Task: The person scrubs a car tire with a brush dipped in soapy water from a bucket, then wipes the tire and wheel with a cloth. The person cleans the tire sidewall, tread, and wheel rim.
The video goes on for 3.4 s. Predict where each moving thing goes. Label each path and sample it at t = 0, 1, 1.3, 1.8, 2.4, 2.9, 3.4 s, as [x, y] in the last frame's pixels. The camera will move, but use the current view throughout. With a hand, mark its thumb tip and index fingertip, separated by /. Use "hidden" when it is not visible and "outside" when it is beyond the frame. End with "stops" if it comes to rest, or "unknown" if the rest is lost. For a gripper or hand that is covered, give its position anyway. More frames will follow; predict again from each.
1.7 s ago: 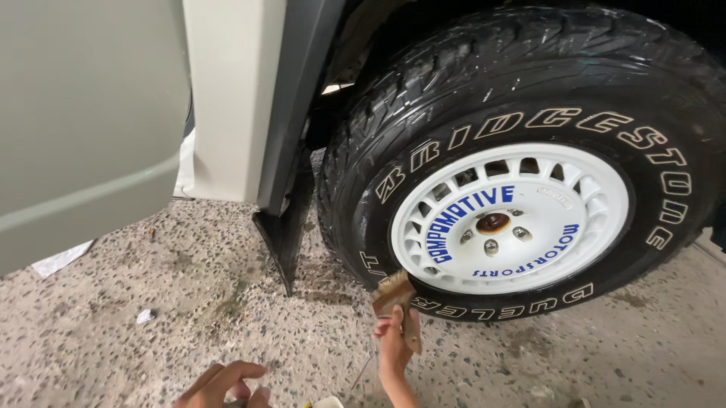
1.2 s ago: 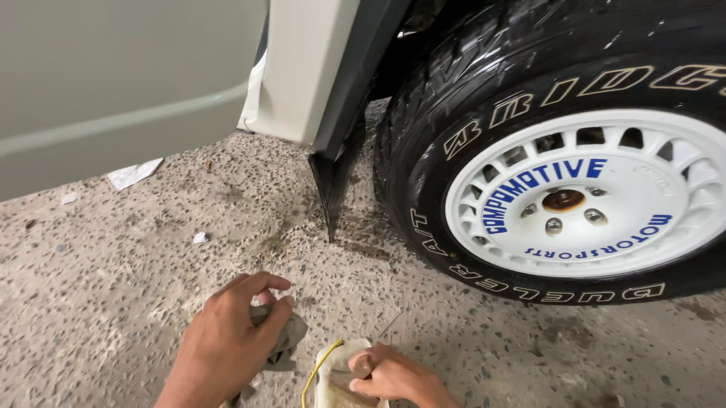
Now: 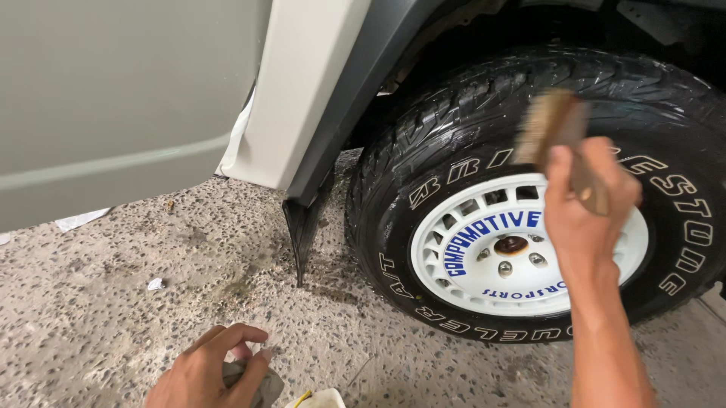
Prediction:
wooden-handled brush: [561, 145] [458, 152] [445, 148] [398, 155] [361, 186] [359, 290] [355, 275]
grey-beige cloth: [256, 382] [263, 374] [247, 370] [268, 365] [247, 371] [207, 385] [212, 383]
left hand: [268, 357]/[271, 351] [280, 352]/[284, 345] [277, 351]/[281, 347] [294, 351]/[294, 347] [261, 345]/[263, 339] [217, 360]/[224, 350] [225, 356]/[229, 349]
right hand: [551, 159]/[558, 187] [459, 189]/[454, 177] [453, 151]/[447, 162] [398, 170]/[395, 180] [344, 216]/[353, 208] [358, 312]/[358, 299] [356, 297]/[357, 294]

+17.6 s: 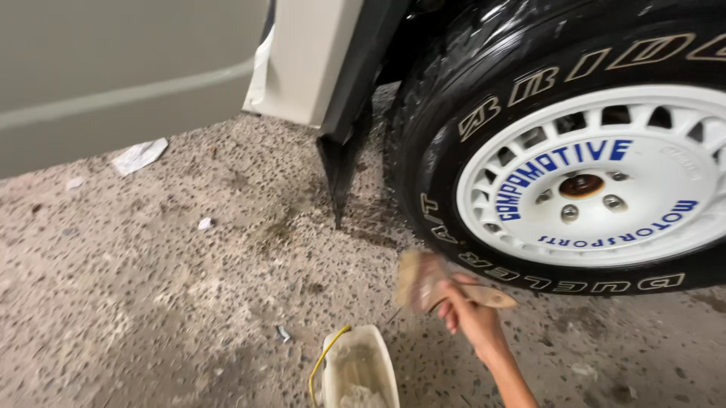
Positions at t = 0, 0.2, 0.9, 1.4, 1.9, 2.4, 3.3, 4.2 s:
wooden-handled brush: [438, 287] [365, 354] [368, 346] [368, 346] [368, 346] hidden hidden hidden
grey-beige cloth: hidden hidden [349, 275] [474, 222] [567, 235] [594, 211] [552, 167] [621, 188]
right hand: [446, 295]/[444, 286] [367, 352]/[382, 356] [380, 259]/[382, 260] [476, 188]/[473, 165] [633, 158]/[637, 150] [677, 241]/[660, 210] [532, 122]/[505, 146] [653, 201]/[630, 218]

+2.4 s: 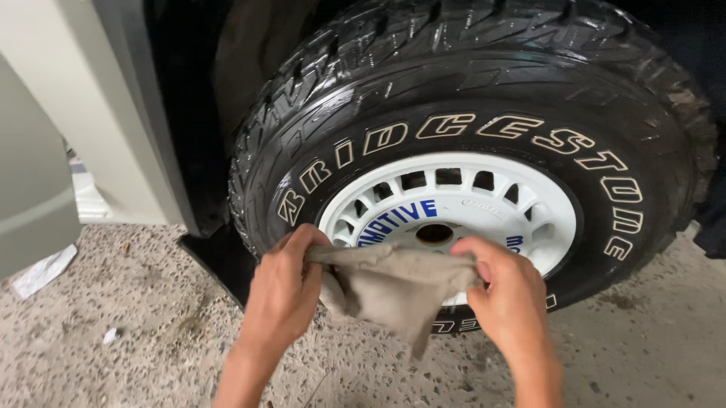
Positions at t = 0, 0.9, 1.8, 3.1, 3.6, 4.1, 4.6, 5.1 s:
grey-beige cloth: [391, 287] [374, 237] [413, 257] [446, 230] [439, 211] [445, 216] [490, 233] [480, 227]
left hand: [312, 267]/[329, 265] [286, 272]/[297, 260] [316, 267]/[335, 247] [384, 233]/[396, 224] [405, 192]/[427, 192] [421, 228]/[436, 236] [458, 206]/[461, 213] [452, 250]/[441, 255]
right hand: [479, 295]/[456, 269] [339, 202]/[334, 223] [454, 259]/[434, 282] [451, 265]/[454, 261] [431, 230]/[427, 226] [429, 231]/[420, 234] [478, 255]/[483, 238] [492, 238]/[499, 228]

